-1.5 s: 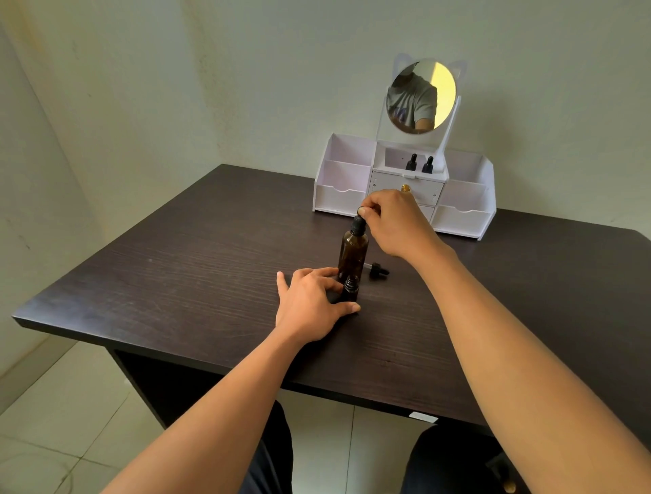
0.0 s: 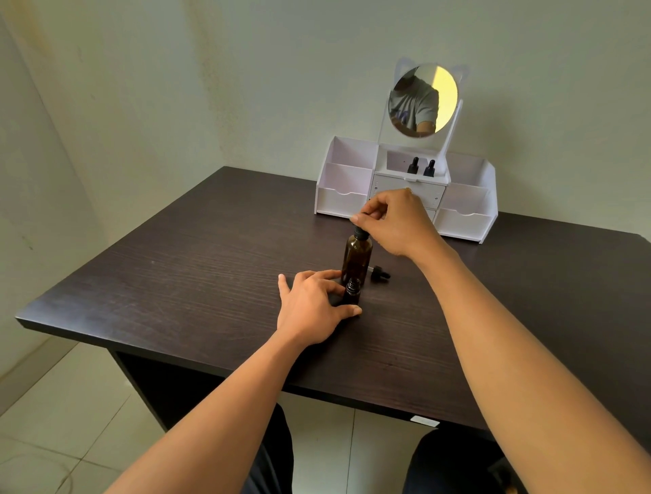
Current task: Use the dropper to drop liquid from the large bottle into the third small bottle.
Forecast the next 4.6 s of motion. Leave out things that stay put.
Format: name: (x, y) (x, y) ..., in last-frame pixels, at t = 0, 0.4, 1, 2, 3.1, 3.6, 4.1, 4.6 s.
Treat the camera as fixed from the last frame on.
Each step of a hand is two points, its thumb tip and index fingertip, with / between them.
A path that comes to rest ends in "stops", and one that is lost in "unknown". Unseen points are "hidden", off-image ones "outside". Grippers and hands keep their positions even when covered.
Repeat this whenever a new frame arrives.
large glass dropper with black cap: (361, 231) (361, 231) (362, 231) (362, 230) (420, 184) (399, 232) (395, 233) (392, 236)
right hand: (354, 214)/(361, 215) (364, 216)/(362, 217) (361, 214)/(363, 216) (360, 216)/(362, 217) (436, 168)/(429, 169) (410, 220)/(405, 222) (404, 220)/(402, 221) (389, 226)/(398, 221)

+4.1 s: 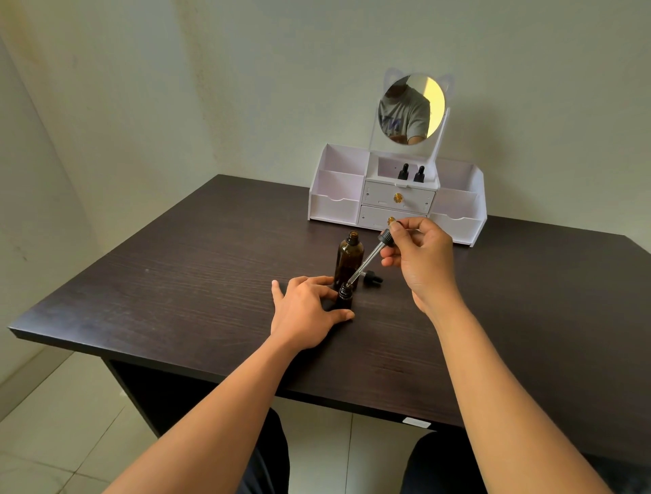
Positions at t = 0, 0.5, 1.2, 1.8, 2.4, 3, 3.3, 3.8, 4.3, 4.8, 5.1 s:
large glass dropper with black cap: (386, 238) (382, 241) (368, 248) (382, 190) (354, 237) stops
right hand: (393, 226)/(392, 226) (379, 231)/(388, 227) (363, 235)/(373, 235) (374, 182)/(388, 177) (355, 219)/(357, 223) stops

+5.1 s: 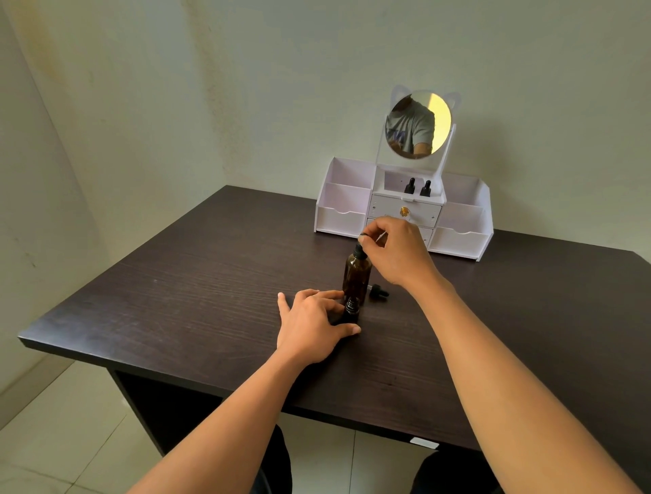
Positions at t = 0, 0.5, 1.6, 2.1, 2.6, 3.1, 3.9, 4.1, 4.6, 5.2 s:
large glass dropper with black cap: (361, 251) (380, 208) (396, 255) (393, 254) (388, 255) (378, 249) (384, 209) (364, 240) (361, 250) (362, 251)
right hand: (362, 235)/(361, 236) (386, 191)/(387, 192) (405, 243)/(405, 242) (401, 240)/(402, 240) (385, 245)/(393, 242) (375, 241)/(384, 230) (381, 202)/(389, 193) (365, 227)/(363, 221) (360, 236)/(361, 237) (360, 235)/(362, 237)

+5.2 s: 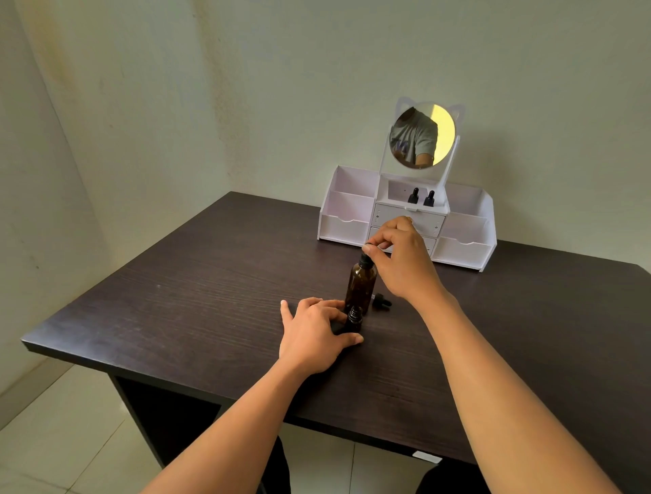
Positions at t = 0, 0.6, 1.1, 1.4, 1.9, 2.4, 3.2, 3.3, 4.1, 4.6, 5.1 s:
large glass dropper with black cap: (366, 261) (366, 261) (366, 261) (367, 261) (366, 261) (420, 216) (403, 264) (402, 264) (399, 265) (393, 261) (387, 264)
right hand: (364, 245)/(366, 246) (366, 247)/(368, 248) (365, 246)/(368, 247) (364, 247)/(366, 246) (364, 245)/(366, 246) (438, 200)/(436, 202) (414, 251)/(409, 252) (413, 253)/(409, 252) (408, 253)/(406, 253) (387, 257)/(397, 250) (379, 257)/(390, 251)

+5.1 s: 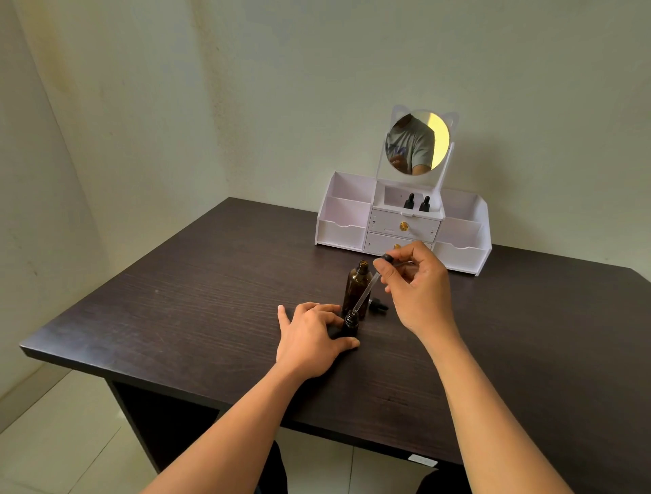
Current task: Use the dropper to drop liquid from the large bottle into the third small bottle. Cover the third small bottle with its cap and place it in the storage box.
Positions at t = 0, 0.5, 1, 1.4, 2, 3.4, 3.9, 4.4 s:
large glass dropper with black cap: (382, 269) (392, 244) (378, 235) (364, 264) stops
small black dropper cap: (376, 306) (376, 306) (376, 306) (376, 306) (377, 310) (350, 314) stops
right hand: (374, 262)/(385, 256) (389, 238)/(402, 228) (372, 231)/(382, 215) (380, 282)/(380, 270) (373, 314)/(379, 296) (336, 299)/(361, 306) (346, 304)/(349, 290) (344, 309)/(349, 300)

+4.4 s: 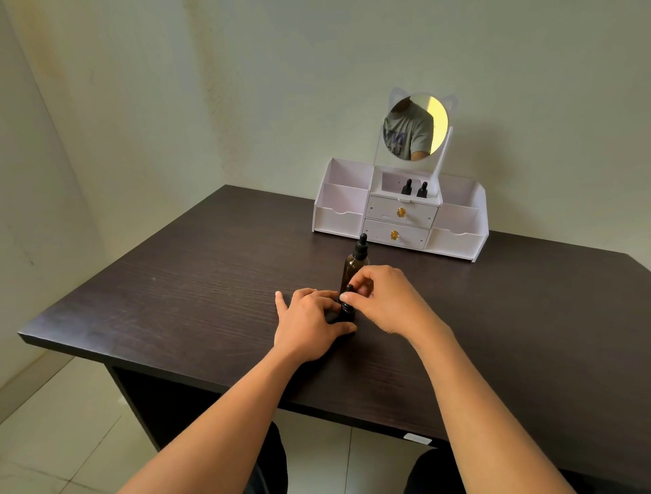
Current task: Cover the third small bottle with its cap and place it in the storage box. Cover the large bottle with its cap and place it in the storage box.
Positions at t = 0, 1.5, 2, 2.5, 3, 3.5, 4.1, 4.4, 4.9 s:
small amber bottle: (346, 315) (346, 317) (345, 316) (344, 315) (406, 242) (398, 178) (386, 187) stops
small black dropper cap: (349, 294) (351, 297) (351, 297) (353, 294) (418, 222) (407, 163) (388, 178) stops
left hand: (355, 319)/(343, 306) (355, 318)/(347, 301) (355, 317)/(346, 304) (354, 314)/(343, 294) (375, 292)/(339, 270) (368, 290)/(341, 275) (369, 289)/(345, 275) (369, 289)/(344, 274) (368, 291)/(347, 279)
right hand: (342, 294)/(347, 285) (335, 300)/(353, 298) (342, 299)/(344, 286) (338, 293)/(355, 297) (407, 223)/(413, 228) (403, 162)/(400, 158) (386, 181)/(388, 179) (395, 159)/(397, 158) (367, 241)/(364, 220)

